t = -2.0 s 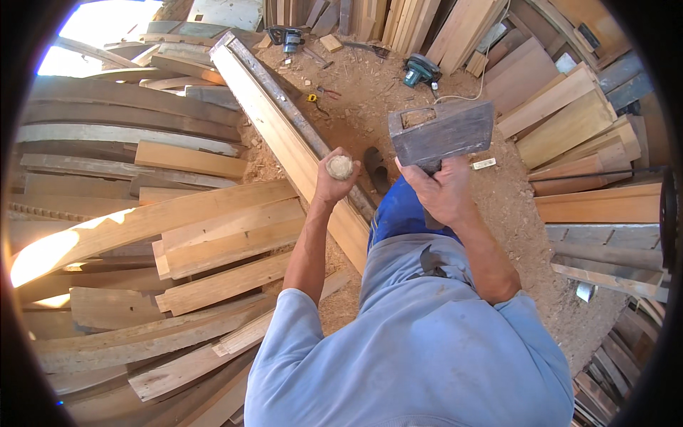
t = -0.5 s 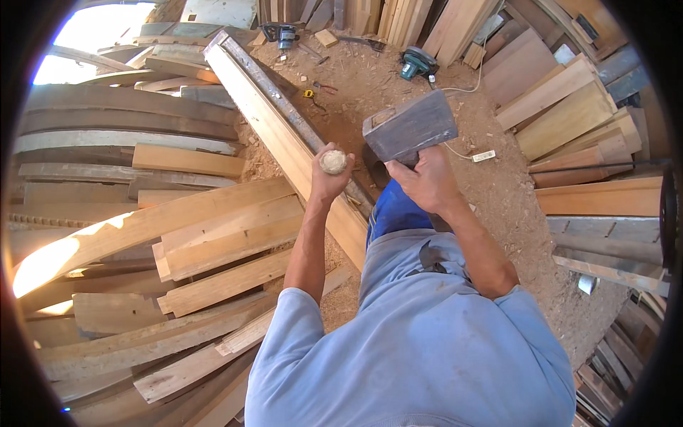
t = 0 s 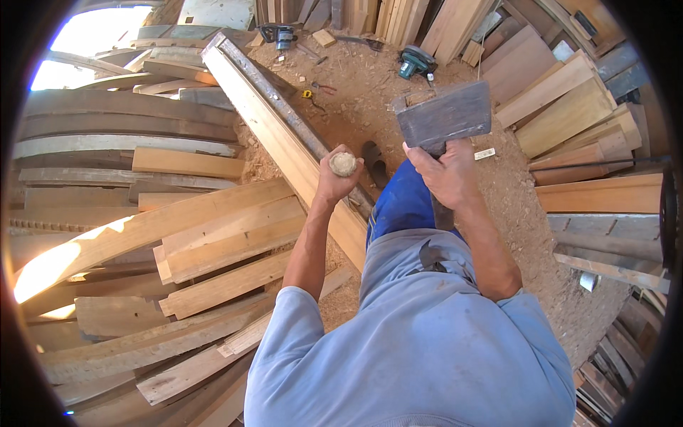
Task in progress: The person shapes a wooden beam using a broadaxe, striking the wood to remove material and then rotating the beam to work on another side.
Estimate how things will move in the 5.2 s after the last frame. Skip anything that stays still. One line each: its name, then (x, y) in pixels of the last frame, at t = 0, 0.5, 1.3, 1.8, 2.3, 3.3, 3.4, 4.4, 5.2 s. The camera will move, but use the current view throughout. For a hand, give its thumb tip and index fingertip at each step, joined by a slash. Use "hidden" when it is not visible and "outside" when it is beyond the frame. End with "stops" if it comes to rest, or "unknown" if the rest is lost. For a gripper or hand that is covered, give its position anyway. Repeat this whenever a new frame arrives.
broadaxe with dark steel head: (443, 118) (380, 151) (400, 137) (422, 115) (397, 137) (394, 127) (383, 138) (421, 141) (421, 135)
chisel with round wooden handle: (343, 165) (356, 179) (336, 165) (348, 166) (347, 170) (344, 159) (347, 160) (333, 159) (417, 191)
left hand: (362, 162)/(352, 165) (375, 172)/(368, 170) (356, 159)/(348, 164) (366, 163)/(357, 166) (361, 161)/(354, 166) (361, 156)/(356, 152) (365, 157)/(361, 150) (351, 131)/(339, 132) (354, 211)/(341, 209)
right hand: (409, 145)/(414, 146) (387, 171)/(396, 170) (388, 171)/(394, 164) (399, 151)/(400, 143) (388, 168)/(391, 163) (385, 160)/(392, 156) (382, 164)/(391, 161) (401, 173)/(397, 163) (406, 166)/(404, 165)

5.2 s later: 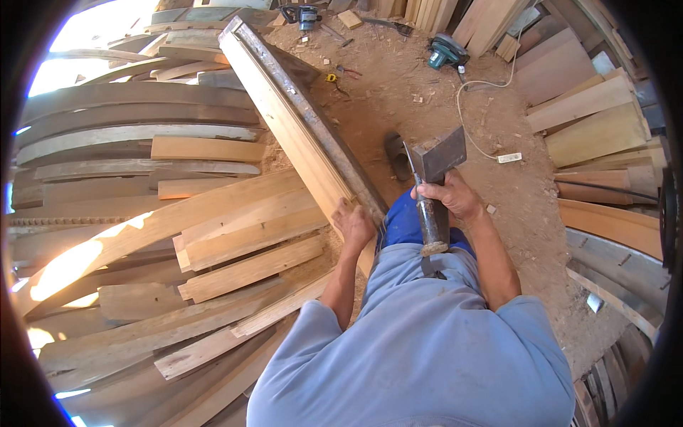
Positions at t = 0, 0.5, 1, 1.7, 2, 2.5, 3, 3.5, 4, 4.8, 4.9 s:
broadaxe with dark steel head: (440, 157) (482, 150) (521, 141) (478, 144) (482, 180) (517, 223) (531, 251) (564, 272) (540, 303) (501, 364) (513, 370)
chisel with round wooden handle: (428, 217) (459, 201) (494, 177) (465, 194) (466, 228) (492, 266) (514, 291) (543, 300) (522, 330) (486, 387) (493, 388)
left hand: (369, 213)/(356, 209) (358, 199)/(347, 202) (351, 222)/(317, 220) (389, 226)/(345, 216) (400, 258)/(361, 253) (425, 276)/(388, 266) (416, 270)/(387, 266) (446, 358)/(422, 364) (451, 348)/(424, 354) stops
right hand: (420, 190)/(419, 186) (456, 172)/(455, 169) (499, 148)/(499, 146) (458, 165)/(458, 162) (460, 205)/(458, 201) (491, 244)/(490, 237) (510, 274)/(508, 267) (545, 288)/(545, 284) (522, 319)/(523, 313) (486, 377)/(486, 373) (496, 379)/(495, 375)

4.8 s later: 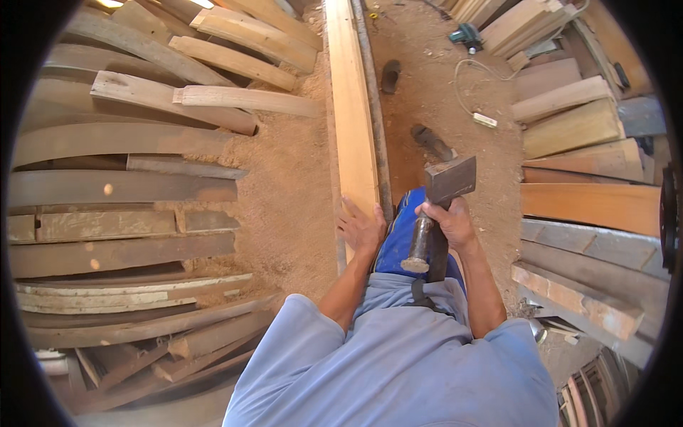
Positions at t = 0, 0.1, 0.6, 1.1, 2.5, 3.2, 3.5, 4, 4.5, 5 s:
broadaxe with dark steel head: (450, 179) (469, 192) (505, 219) (490, 213) (529, 227) (410, 175) (454, 178) (556, 262) (578, 310) (424, 212)
chisel with round wooden handle: (420, 239) (433, 246) (446, 255) (434, 249) (384, 160) (373, 185) (376, 171) (387, 176) (382, 201) (377, 228)
left hand: (376, 209)/(342, 199) (378, 206)/(346, 196) (375, 193)/(351, 184) (357, 234)/(366, 203) (409, 160)/(398, 159) (398, 183)/(393, 178) (403, 171)/(398, 159) (414, 175)/(401, 172) (406, 196)/(396, 198) (398, 229)/(397, 222)
right hand: (425, 205)/(425, 203) (440, 211)/(439, 210) (468, 226)/(467, 224) (457, 219)/(454, 216) (478, 231)/(481, 230) (419, 198)/(425, 200) (423, 206)/(431, 188) (480, 247)/(490, 250) (520, 269)/(534, 271) (411, 238)/(415, 226)

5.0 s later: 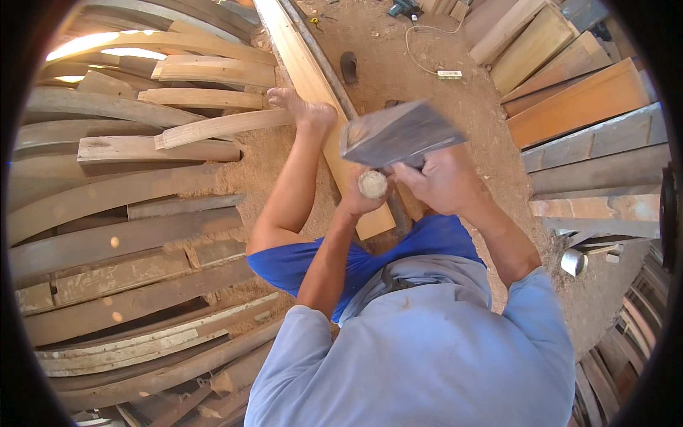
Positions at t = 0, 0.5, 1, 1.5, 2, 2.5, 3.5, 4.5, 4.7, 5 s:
broadaxe with dark steel head: (401, 136) (537, 139) (403, 170) (503, 131) (565, 117) (562, 113) (436, 101) (526, 96) (539, 98) (536, 100)
chisel with round wooden handle: (372, 185) (359, 153) (359, 152) (358, 150) (366, 124) (367, 121) (381, 132) (370, 121) (377, 129) (378, 136)
left hand: (393, 179)/(389, 172) (383, 147)/(377, 151) (407, 169)/(404, 158) (380, 138)/(376, 136) (387, 120)/(383, 117) (386, 117)/(382, 114) (396, 135)/(396, 118) (390, 117)/(389, 114) (395, 126)/(394, 123) (397, 133)/(395, 128)
right hand: (399, 164)/(399, 153) (452, 164)/(455, 149) (425, 178)/(426, 168) (445, 155)/(450, 148) (492, 118)/(496, 125) (492, 113)/(497, 124) (424, 131)/(431, 128) (471, 117)/(474, 116) (482, 118)/(485, 117) (475, 117)/(481, 116)

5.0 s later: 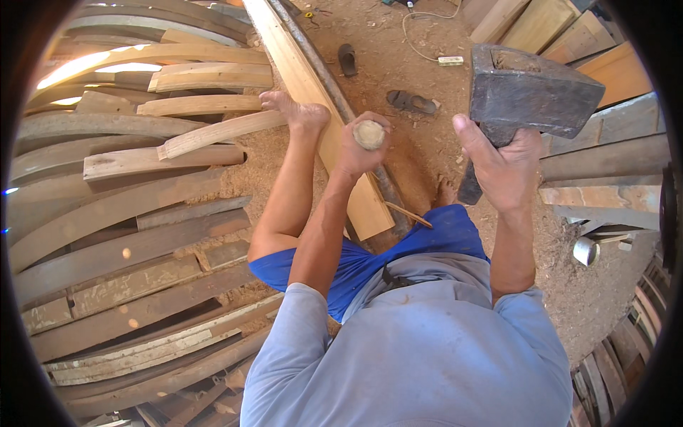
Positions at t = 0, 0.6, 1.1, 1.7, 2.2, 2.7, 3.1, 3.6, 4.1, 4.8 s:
broadaxe with dark steel head: (531, 93) (391, 121) (490, 92) (506, 103) (438, 121) (529, 112) (420, 140) (382, 159) (463, 131) (414, 152)
chisel with round wooden handle: (369, 136) (378, 146) (356, 128) (383, 146) (347, 138) (374, 152) (385, 163) (372, 186) (357, 147) (367, 171)
left hand: (389, 132)/(387, 127) (393, 137)/(393, 133) (376, 123)/(376, 121) (400, 145)/(399, 139) (366, 127)/(365, 124) (393, 145)/(394, 142) (404, 155)/(404, 148) (393, 173)/(390, 162) (380, 141)/(378, 138) (394, 160)/(387, 149)
right hand: (461, 117)/(468, 115) (413, 138)/(418, 128) (443, 129)/(446, 119) (450, 126)/(454, 120) (418, 155)/(420, 141) (466, 140)/(477, 140) (424, 165)/(426, 161) (408, 180)/(415, 169) (431, 177)/(430, 157) (409, 194)/(413, 179)

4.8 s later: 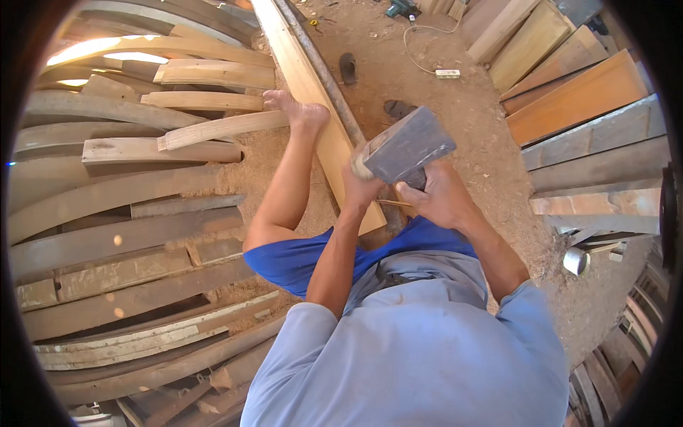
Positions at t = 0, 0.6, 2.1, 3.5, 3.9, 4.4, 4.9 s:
broadaxe with dark steel head: (408, 147) (528, 131) (549, 122) (507, 138) (546, 131) (446, 141) (442, 153)
chisel with round wooden handle: (362, 168) (362, 183) (373, 162) (369, 155) (381, 166) (360, 166) (390, 183)
left hand: (387, 158)/(381, 148) (383, 174)/(382, 166) (392, 156)/(391, 153) (390, 148)/(388, 145) (399, 161)/(399, 157) (382, 162)/(381, 159) (406, 177)/(407, 173)
right hand: (402, 186)/(406, 174) (424, 153)/(440, 161) (481, 148)/(491, 143) (460, 170)/(469, 158) (484, 149)/(493, 153) (429, 178)/(429, 166) (430, 176)/(434, 163)

